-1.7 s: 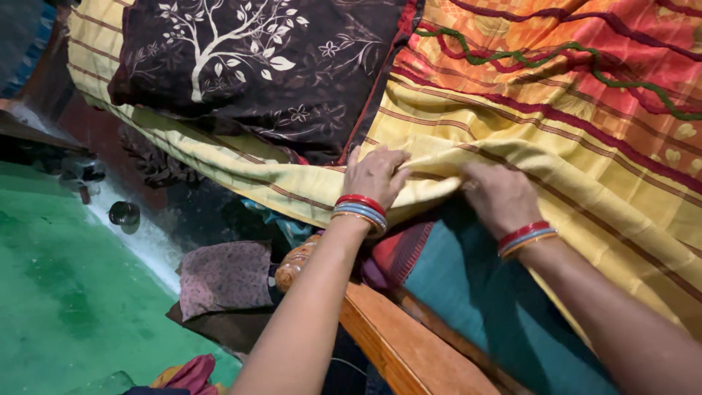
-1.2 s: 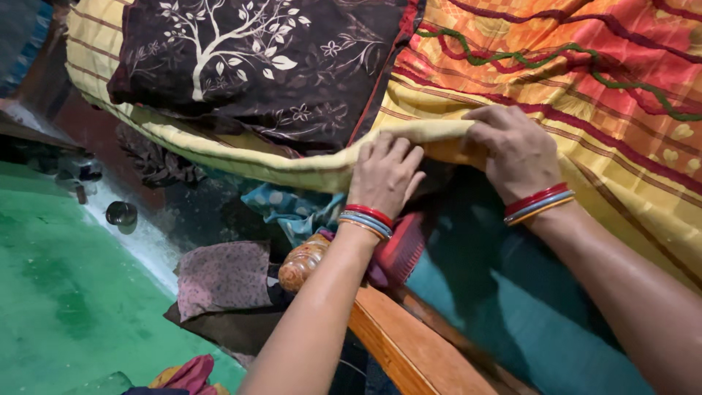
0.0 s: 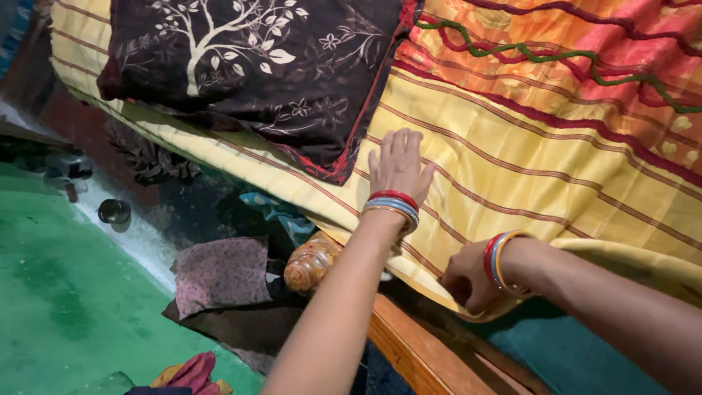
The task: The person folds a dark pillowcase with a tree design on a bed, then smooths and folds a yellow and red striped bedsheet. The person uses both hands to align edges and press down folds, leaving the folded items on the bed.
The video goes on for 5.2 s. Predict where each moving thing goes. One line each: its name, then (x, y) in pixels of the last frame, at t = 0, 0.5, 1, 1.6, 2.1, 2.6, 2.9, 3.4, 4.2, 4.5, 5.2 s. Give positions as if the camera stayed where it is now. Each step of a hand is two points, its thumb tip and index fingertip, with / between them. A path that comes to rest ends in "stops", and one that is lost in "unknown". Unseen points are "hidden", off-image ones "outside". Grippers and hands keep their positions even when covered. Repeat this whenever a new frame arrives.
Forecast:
yellow and red striped floral bedsheet: (521, 126) (512, 114) (519, 118) (513, 125) (494, 131) (496, 135) (489, 132) (485, 128) (506, 121) (518, 116) (549, 107)
left hand: (434, 167)/(418, 134) (359, 163)/(321, 161) (330, 177)/(298, 186) (307, 179)/(304, 180) (262, 184)/(248, 191) (301, 227)/(277, 223) (279, 220)/(235, 207) (322, 145)/(290, 111) (450, 188)/(434, 145) (454, 187)/(434, 149) (510, 160)/(488, 119)
right hand: (471, 302)/(465, 296) (436, 160)/(451, 121) (382, 205)/(380, 187) (343, 226)/(344, 210) (351, 213)/(360, 225) (348, 226)/(340, 209) (354, 237)/(328, 208) (348, 217)/(344, 213) (471, 188)/(481, 143) (482, 179)/(502, 136) (547, 239)/(545, 192)

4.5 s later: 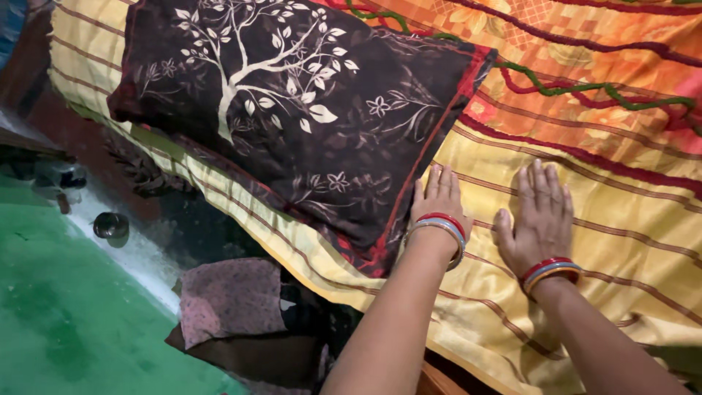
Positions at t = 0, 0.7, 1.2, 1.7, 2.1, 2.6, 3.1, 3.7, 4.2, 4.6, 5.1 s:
yellow and red striped floral bedsheet: (543, 148) (576, 141) (567, 122) (555, 125) (557, 125) (557, 127) (557, 124) (567, 122) (558, 123) (555, 119) (564, 121)
left hand: (469, 214)/(451, 172) (529, 190)/(510, 147) (532, 179)/(505, 136) (519, 143)/(493, 107) (529, 122)/(508, 90) (528, 125)/(516, 91) (529, 125)/(514, 91) (523, 128)/(515, 96) (531, 121)/(515, 95) stops
right hand: (502, 210)/(526, 167) (568, 278)/(567, 229) (575, 173)/(587, 132) (567, 173)/(567, 139) (571, 180)/(570, 146) (589, 121)/(596, 113) (579, 89)/(589, 88) (593, 167)/(600, 144) (588, 130)/(592, 126) (595, 152)/(595, 150) (628, 165)/(658, 124)

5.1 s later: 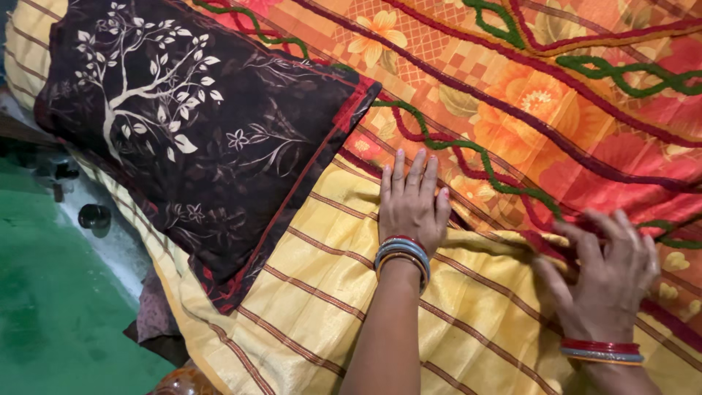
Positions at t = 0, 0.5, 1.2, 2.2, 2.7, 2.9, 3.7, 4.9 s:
yellow and red striped floral bedsheet: (472, 197) (478, 199) (477, 194) (469, 208) (462, 206) (463, 211) (444, 225) (464, 232)
left hand: (444, 191)/(430, 157) (447, 192)/(436, 156) (443, 193)/(435, 155) (442, 193)/(434, 154) (437, 253)/(441, 203) (410, 270)/(418, 237) (391, 254)/(388, 249) (403, 279)/(408, 274)
right hand: (532, 263)/(568, 222) (559, 241)/(567, 267) (484, 245)/(517, 195) unknown

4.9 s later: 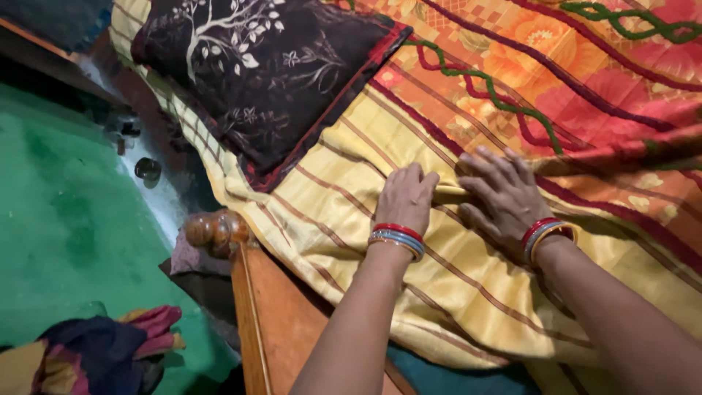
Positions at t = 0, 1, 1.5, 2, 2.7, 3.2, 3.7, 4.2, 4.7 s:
yellow and red striped floral bedsheet: (483, 148) (493, 134) (494, 137) (498, 149) (471, 137) (497, 142) (496, 150) (501, 150) (506, 150)
left hand: (424, 190)/(430, 187) (406, 173)/(416, 158) (411, 181)/(412, 177) (410, 213)/(411, 210) (454, 170)/(439, 154) (475, 139)/(456, 99) (472, 132)/(459, 94) stops
right hand: (470, 197)/(469, 170) (500, 147)/(512, 146) (444, 201)/(443, 181) (446, 206)/(450, 207) (510, 137)/(533, 88) (514, 142)/(526, 102) (528, 151)/(529, 113) (558, 175)/(561, 161) (544, 182)/(544, 164)

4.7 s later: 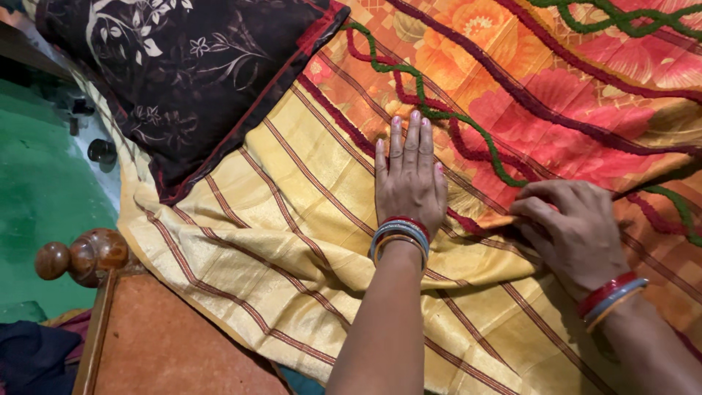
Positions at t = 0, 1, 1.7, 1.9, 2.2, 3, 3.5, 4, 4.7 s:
yellow and red striped floral bedsheet: (472, 187) (476, 185) (476, 194) (468, 195) (477, 200) (476, 201) (474, 216) (487, 222) (497, 253)
left hand: (436, 166)/(422, 117) (437, 168)/(426, 118) (441, 169)/(430, 119) (444, 170)/(433, 120) (443, 171)/(432, 121) (444, 177)/(434, 128) (448, 184)/(436, 136) (452, 243)/(438, 191) (413, 285)/(422, 275)
right hand: (515, 227)/(515, 206) (492, 229)/(508, 233) (522, 228)/(584, 189) (477, 208)/(501, 159) (506, 249)/(553, 204) (511, 260)/(544, 215) (510, 266)/(543, 222) (505, 264)/(548, 218) (514, 267)/(546, 226)

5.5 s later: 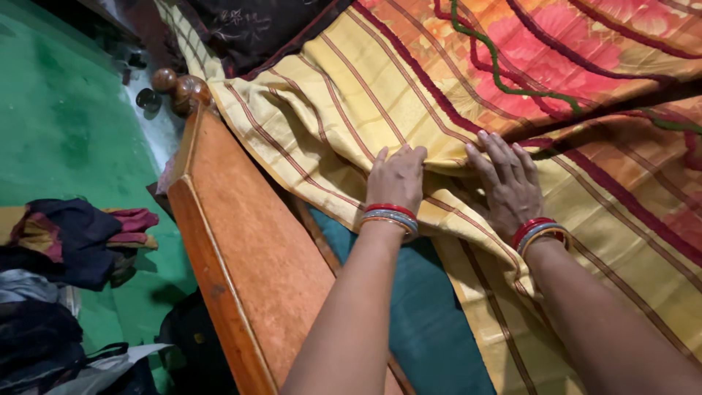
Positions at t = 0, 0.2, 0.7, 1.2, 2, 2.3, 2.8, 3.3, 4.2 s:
yellow and red striped floral bedsheet: (488, 121) (487, 119) (489, 121) (471, 118) (468, 124) (462, 130) (476, 138) (457, 141) (437, 121)
left hand: (416, 161)/(421, 156) (412, 170)/(422, 162) (416, 182)/(418, 164) (404, 175)/(409, 156) (391, 162)/(385, 174) (384, 177)/(379, 189) (406, 140)/(395, 113) (421, 131)/(400, 89) (411, 121)/(394, 83)
right hand: (461, 191)/(470, 143) (476, 179)/(463, 170) (465, 183)/(475, 169) (467, 170)/(472, 162) (444, 165)/(452, 164) (426, 187)/(435, 183) (438, 188)/(441, 180) (476, 115)/(513, 74) (450, 125)/(482, 86)

